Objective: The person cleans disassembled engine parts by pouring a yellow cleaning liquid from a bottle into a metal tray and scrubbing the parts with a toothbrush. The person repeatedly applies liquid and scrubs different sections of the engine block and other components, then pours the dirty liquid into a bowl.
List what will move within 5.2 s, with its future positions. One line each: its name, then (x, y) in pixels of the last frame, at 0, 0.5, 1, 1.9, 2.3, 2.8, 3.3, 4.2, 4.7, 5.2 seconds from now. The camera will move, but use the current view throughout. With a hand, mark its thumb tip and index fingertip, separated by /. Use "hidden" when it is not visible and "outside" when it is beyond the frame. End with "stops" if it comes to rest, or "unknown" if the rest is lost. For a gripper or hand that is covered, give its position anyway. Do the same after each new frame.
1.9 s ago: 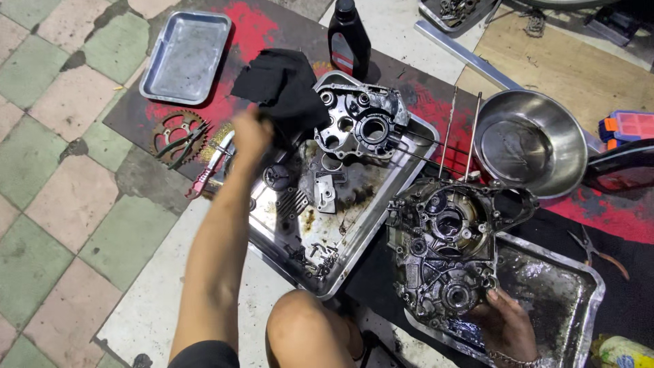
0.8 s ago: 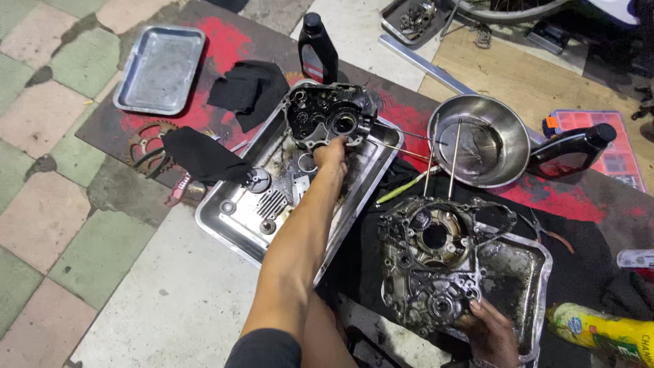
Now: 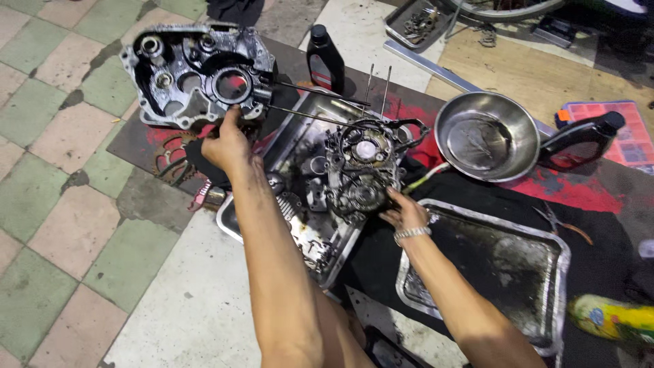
silver crankcase half with looped bracket: (365, 171) (362, 139) (338, 117) stops
black oily crankcase half: (199, 77) (206, 67) (315, 51) (555, 285) (536, 275) (509, 271) (491, 224) (470, 248) (483, 265) (484, 262)
grimy white toothbrush: hidden hidden hidden hidden outside outside outside (583, 338) (572, 339) (595, 335)
left hand: (234, 106)/(224, 105) (242, 98)/(242, 107) (323, 110)/(319, 108) (471, 257)/(519, 238) (464, 250)/(487, 243) (456, 251)/(470, 245) (431, 231)/(447, 223) (422, 261)/(436, 249) (434, 281)/(445, 272) (433, 273)/(439, 269)
right hand: (392, 192)/(392, 194) (377, 159)/(381, 162) (469, 208)/(459, 208) (613, 302)/(586, 300) (569, 339)/(548, 294) (538, 334)/(532, 293) (546, 294)/(547, 277) (546, 360)/(556, 356) (543, 360)/(551, 359) (556, 356)/(568, 355)

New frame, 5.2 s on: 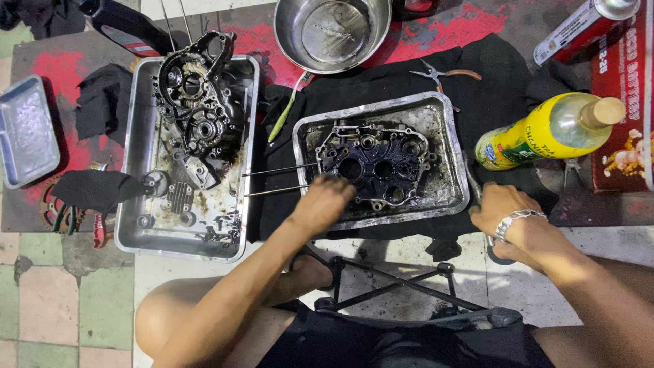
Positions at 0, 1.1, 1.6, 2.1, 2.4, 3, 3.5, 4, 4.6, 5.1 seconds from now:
black oily crankcase half: (373, 166) (373, 165) (363, 160) (329, 165) (339, 166) (337, 161) (341, 161) stops
grimy white toothbrush: (472, 184) (448, 187) (452, 171) (412, 175) (373, 174) (370, 183) (365, 186) (353, 172) (353, 174) (389, 188)
left hand: (340, 199)/(344, 193) (332, 204)/(315, 139) (323, 205)/(297, 138) (304, 218)/(267, 166) (324, 218)/(283, 164) (344, 212)/(332, 162) (347, 208)/(336, 162) (345, 207)/(337, 160) (346, 208)/(337, 160) (345, 214)/(328, 150)
right hand: (475, 211)/(490, 203) (451, 210)/(465, 203) (456, 205)/(469, 198) (428, 192)/(429, 186) (393, 193)/(389, 175) (386, 194)/(385, 179) (384, 203)/(382, 187) (369, 187)/(369, 169) (375, 195)/(373, 173) (405, 193)/(410, 179)

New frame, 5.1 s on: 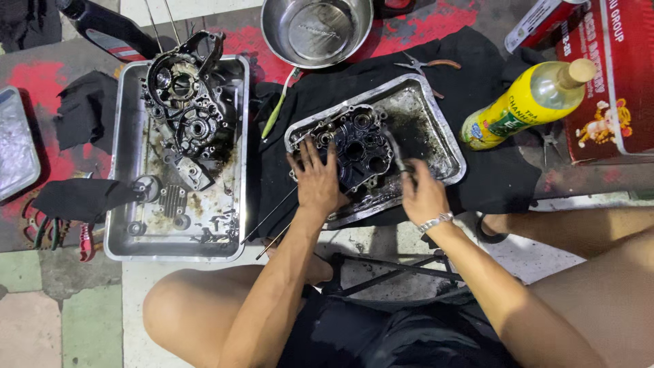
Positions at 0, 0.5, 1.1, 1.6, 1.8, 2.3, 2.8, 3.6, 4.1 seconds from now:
black oily crankcase half: (345, 150) (348, 149) (350, 149) (366, 149) (361, 141) (259, 99) (239, 107) (260, 99) (251, 97)
small grimy metal tray: (375, 150) (380, 149) (381, 149) (383, 149) (383, 150) (389, 121) (413, 42) outside (409, 9)
grimy white toothbrush: (401, 162) (429, 171) (422, 179) (424, 176) (423, 175) (441, 147) (466, 61) outside (445, 17)
left hand: (349, 203)/(329, 141) (349, 204)/(324, 131) (349, 199)/(332, 126) (363, 189)/(326, 125) (356, 160)/(325, 131) (249, 134)/(252, 114) (239, 127)/(249, 123) (250, 118)/(253, 114) (241, 116)/(253, 109)
right hand: (406, 176)/(409, 163) (415, 184)/(425, 194) (407, 191)/(408, 202) (408, 188)/(408, 200) (406, 192)/(405, 198) (421, 164)/(421, 171) (435, 92)/(434, 99) outside (422, 55)/(422, 66)

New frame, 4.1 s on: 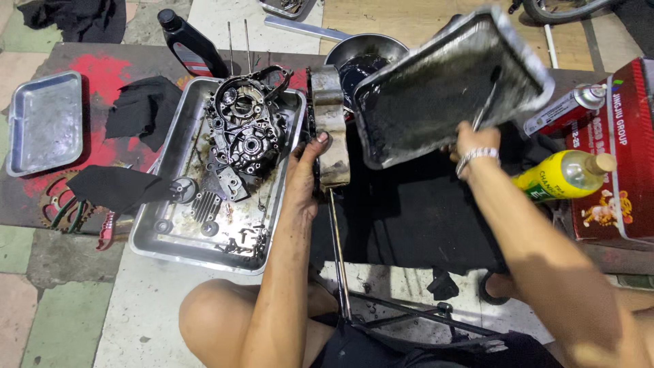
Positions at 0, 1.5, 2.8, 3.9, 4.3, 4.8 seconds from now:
black oily crankcase half: (327, 127) (391, 198) (359, 194) (363, 200) (370, 190) (366, 193)
small grimy metal tray: (450, 90) (390, 199) stops
round steel bowl: (363, 64) (364, 80) (431, 148) (420, 146) (462, 156) (436, 159)
grimy white toothbrush: (485, 102) (402, 89) (486, 164) (467, 158) (511, 166) (478, 166)
left hand: (322, 139)/(319, 137) (371, 224)/(381, 158) (342, 186)/(329, 173) (341, 183)/(333, 173) stops
right hand: (461, 127)/(459, 135) (390, 103)/(387, 113) (481, 188)/(486, 196) (472, 185)/(483, 184) (518, 197)/(533, 193) (493, 198)/(507, 178)

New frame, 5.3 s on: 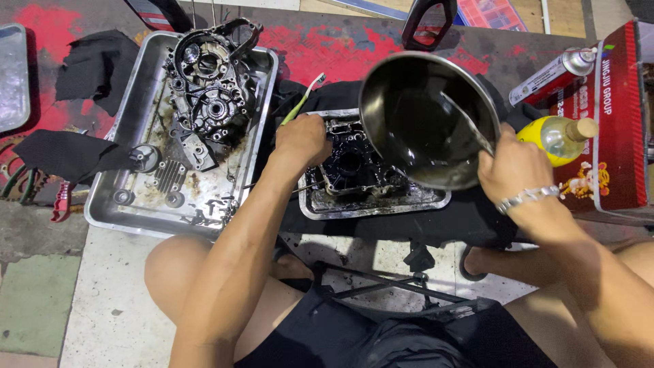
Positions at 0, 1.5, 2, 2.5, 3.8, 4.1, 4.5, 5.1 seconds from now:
black oily crankcase half: (353, 159) (369, 145) stops
round steel bowl: (429, 121) (357, 56) (360, 41) (362, 21) stops
grimy white toothbrush: (468, 123) hidden hidden (424, 108) (375, 165) (378, 163) (363, 156) (366, 158)
left hand: (324, 146)/(316, 135) (322, 213)/(313, 180) (329, 226)/(324, 188) (331, 213)/(324, 167) (345, 187)/(319, 125) stops
right hand: (484, 155)/(506, 134) (393, 60)/(390, 61) unknown

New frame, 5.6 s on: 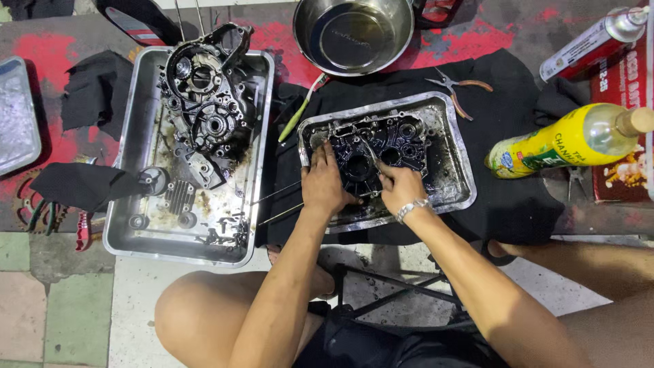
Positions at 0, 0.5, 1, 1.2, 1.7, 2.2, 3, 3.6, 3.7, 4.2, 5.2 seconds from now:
grimy white toothbrush: (373, 158) (387, 166) (390, 180) (384, 176) (400, 189) (403, 180) (401, 181) (421, 189) (409, 186) (420, 184) (404, 160)
right hand: (388, 183)/(381, 166) (405, 185)/(392, 168) (405, 207)/(395, 188) (401, 212)/(394, 194) (424, 213)/(412, 197) (442, 182)/(423, 177) (431, 203)/(415, 190) (454, 210)/(433, 194) (446, 206)/(426, 192) (442, 206)/(433, 191) (418, 190)/(413, 172)

